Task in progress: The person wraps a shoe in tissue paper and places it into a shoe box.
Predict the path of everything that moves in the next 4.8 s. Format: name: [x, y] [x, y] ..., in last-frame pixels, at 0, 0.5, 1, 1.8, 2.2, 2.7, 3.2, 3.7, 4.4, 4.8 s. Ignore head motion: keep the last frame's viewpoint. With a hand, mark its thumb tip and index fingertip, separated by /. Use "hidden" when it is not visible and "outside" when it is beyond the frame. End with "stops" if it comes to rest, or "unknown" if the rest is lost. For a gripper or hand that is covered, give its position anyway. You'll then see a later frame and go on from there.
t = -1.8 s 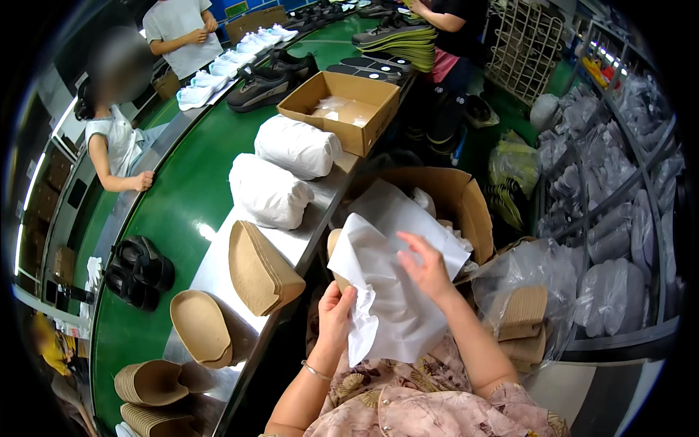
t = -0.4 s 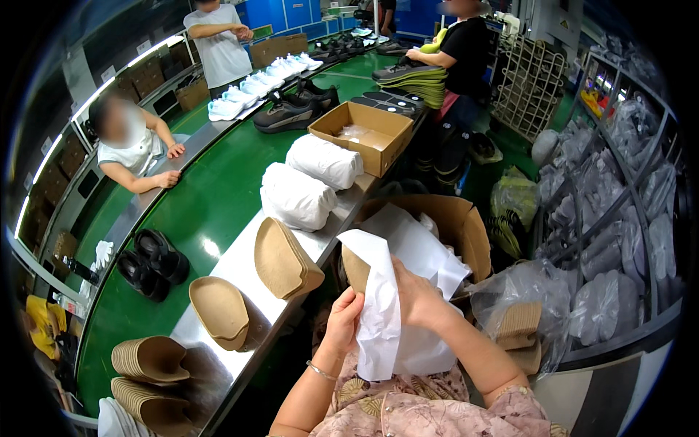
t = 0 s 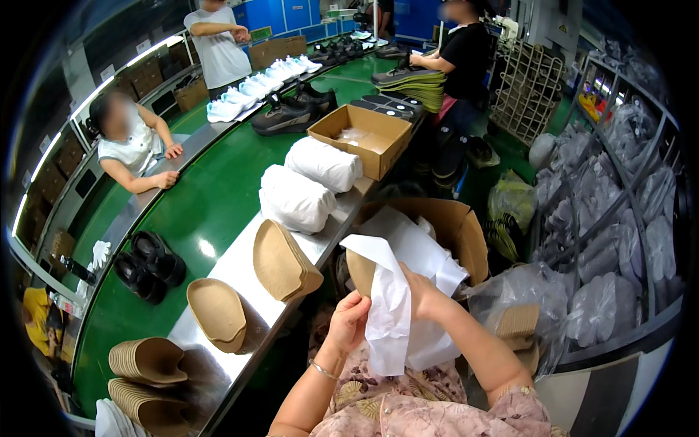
white tissue paper sheet: [390, 306] [399, 311] [409, 287] [409, 242] [377, 249] [379, 276] [373, 297] [379, 291] stops
left hand: [368, 299]/[377, 288] [361, 286]/[377, 279] [352, 262]/[354, 271] [385, 273]/[365, 257] [360, 257]/[362, 243] [340, 270]/[366, 251] [321, 295]/[374, 269] [332, 284]/[382, 268] [335, 303]/[384, 273] [338, 297]/[382, 273]
right hand: [383, 310]/[384, 264] [389, 313]/[387, 273] [413, 293]/[391, 260] [399, 249]/[386, 212] [371, 275]/[375, 227] [409, 242]/[392, 247] [413, 265]/[388, 268] [415, 260]/[397, 264] [407, 256]/[389, 250] [405, 254]/[391, 248]

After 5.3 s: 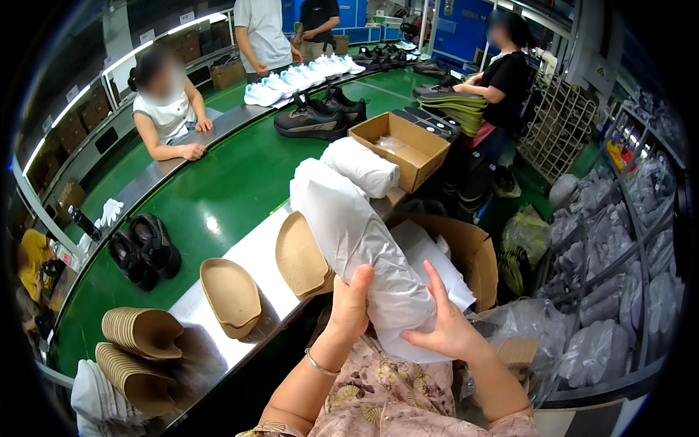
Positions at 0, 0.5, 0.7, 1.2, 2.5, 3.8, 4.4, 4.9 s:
white tissue paper sheet: [366, 257] [364, 246] [354, 247] [342, 248] [344, 266] [343, 264] [367, 272] [336, 265]
left hand: [362, 267]/[373, 244] [357, 268]/[366, 235] [338, 273]/[355, 235] [329, 272]/[332, 226] [290, 263]/[348, 236] [298, 263]/[359, 236] [319, 266]/[389, 249] [298, 272]/[353, 241]
right hand: [404, 338]/[430, 264] [409, 320]/[426, 268] [416, 332]/[418, 292] [434, 337]/[462, 268] [409, 309]/[403, 295] [399, 291]/[414, 271] [411, 303]/[405, 264] [432, 292]/[405, 285]

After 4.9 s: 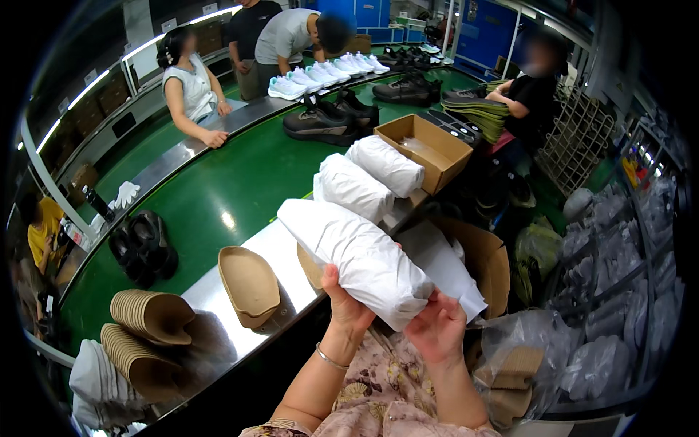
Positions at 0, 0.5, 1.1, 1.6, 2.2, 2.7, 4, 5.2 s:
white tissue paper sheet: [360, 260] [361, 261] [368, 266] [391, 261] [396, 300] [384, 307] [473, 184] [349, 106]
dark gray and black sneaker: [358, 110] [358, 110] [358, 110] [358, 110] [358, 110] [358, 110] [358, 110] [325, 113]
left hand: [324, 264]/[377, 238] [328, 272]/[385, 242] [355, 280]/[380, 258] [356, 274]/[320, 245] [339, 256]/[353, 259] [320, 259]/[343, 251] [340, 141]/[325, 137] [329, 118]/[318, 115]
right hand: [452, 293]/[427, 284] [441, 295]/[406, 281] [377, 321]/[431, 281] [421, 311]/[454, 290] [419, 340]/[452, 321] [404, 352]/[445, 325] [486, 230]/[524, 203] [357, 113]/[369, 101]

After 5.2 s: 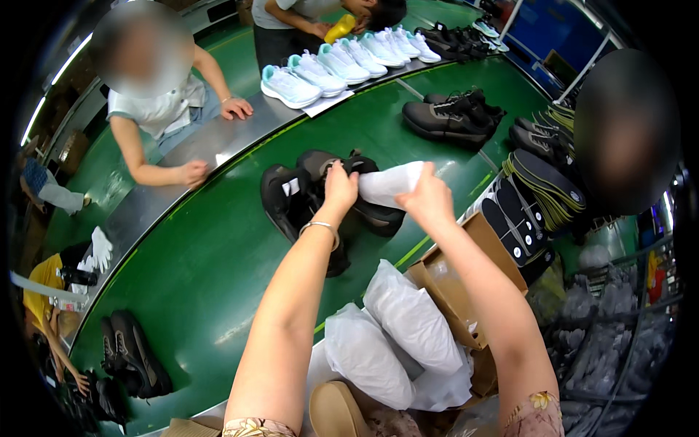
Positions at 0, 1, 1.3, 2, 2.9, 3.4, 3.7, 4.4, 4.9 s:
white tissue paper sheet: [391, 186] [363, 192] hidden hidden hidden [328, 206] stops
white tissue-wrapped shoe insert: [368, 355] [368, 355] [368, 355] [368, 355] [364, 343] [373, 348] [349, 359] [311, 339] [357, 332]
dark gray and black sneaker: [349, 188] [347, 191] [348, 193] [327, 214] stops
dark gray and black sneaker: [293, 210] [293, 210] [293, 210] [293, 210] [293, 210] [293, 210] [293, 210] [293, 210] [268, 231]
left hand: [354, 172]/[337, 159] [354, 190]/[350, 179] [357, 189]/[351, 180] [265, 266]/[248, 240] [325, 392]/[312, 376] [362, 362]/[334, 343] [329, 370]/[341, 342] [288, 322]/[295, 309] [280, 238]/[268, 233]
right hand: [403, 197]/[425, 175] [376, 205]/[377, 187] [370, 195]/[373, 183] [387, 349]/[384, 330] [385, 383]/[417, 350] [381, 395]/[413, 371] [370, 421]/[391, 384] [328, 375]/[351, 337] [378, 360]/[400, 332]

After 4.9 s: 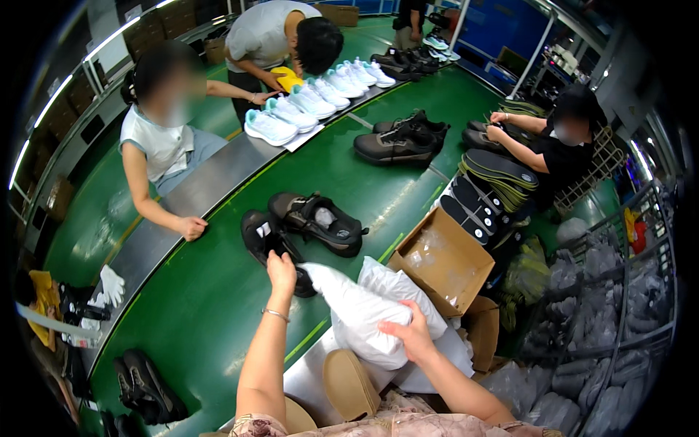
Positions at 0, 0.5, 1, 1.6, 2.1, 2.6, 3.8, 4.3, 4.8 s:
white tissue-wrapped shoe insert: [360, 311] [361, 321] [341, 316] [296, 253] [275, 257] [273, 262] hidden hidden hidden
dark gray and black sneaker: [273, 249] [278, 255] [279, 250] [266, 252] [257, 253] [256, 258] [205, 164] stops
left hand: [285, 253]/[272, 250] [285, 236]/[282, 241] [262, 207]/[267, 214] [265, 227]/[263, 217] [267, 234]/[262, 227] [264, 235]/[265, 231] [323, 333]/[311, 323] [359, 334]/[340, 323] [357, 318]/[357, 309]
right hand: [381, 325]/[394, 305] [382, 338]/[394, 317] [362, 334]/[378, 308] [315, 258]/[314, 235] [286, 262]/[274, 245] [282, 262]/[272, 248] [401, 355]/[407, 337] [387, 364]/[406, 338] [394, 367]/[416, 339]

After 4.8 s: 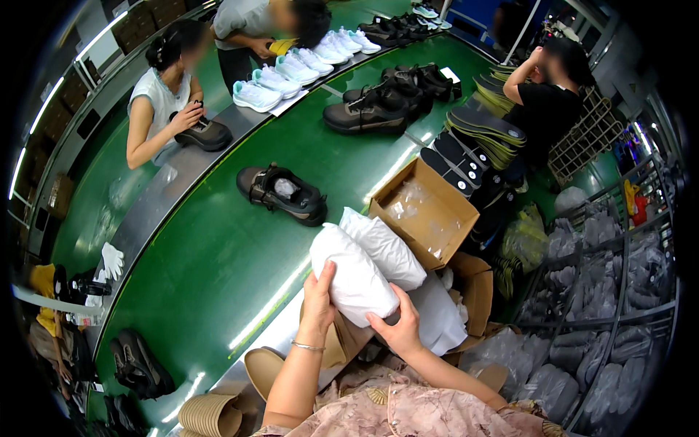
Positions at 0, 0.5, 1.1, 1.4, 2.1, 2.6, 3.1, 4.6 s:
white tissue-wrapped shoe insert: [353, 275] [315, 255] [261, 259] [257, 264] [270, 247] [323, 232] [381, 186] [381, 247]
dark gray and black sneaker: [368, 117] [368, 117] [360, 119] [361, 122] [296, 184] stops
left hand: [330, 262]/[334, 257] [297, 237]/[309, 233] [238, 248]/[250, 239] [234, 249]/[248, 242] [246, 231]/[258, 223] [302, 216]/[312, 211] [284, 201]/[290, 202] [321, 291]/[314, 284]
right hand: [370, 315]/[393, 286] [344, 270]/[344, 258] [375, 126]/[387, 105] [373, 129]/[376, 123] [317, 195]/[319, 180] [334, 247]/[357, 217] [386, 207]/[416, 182] [372, 323]/[390, 294]

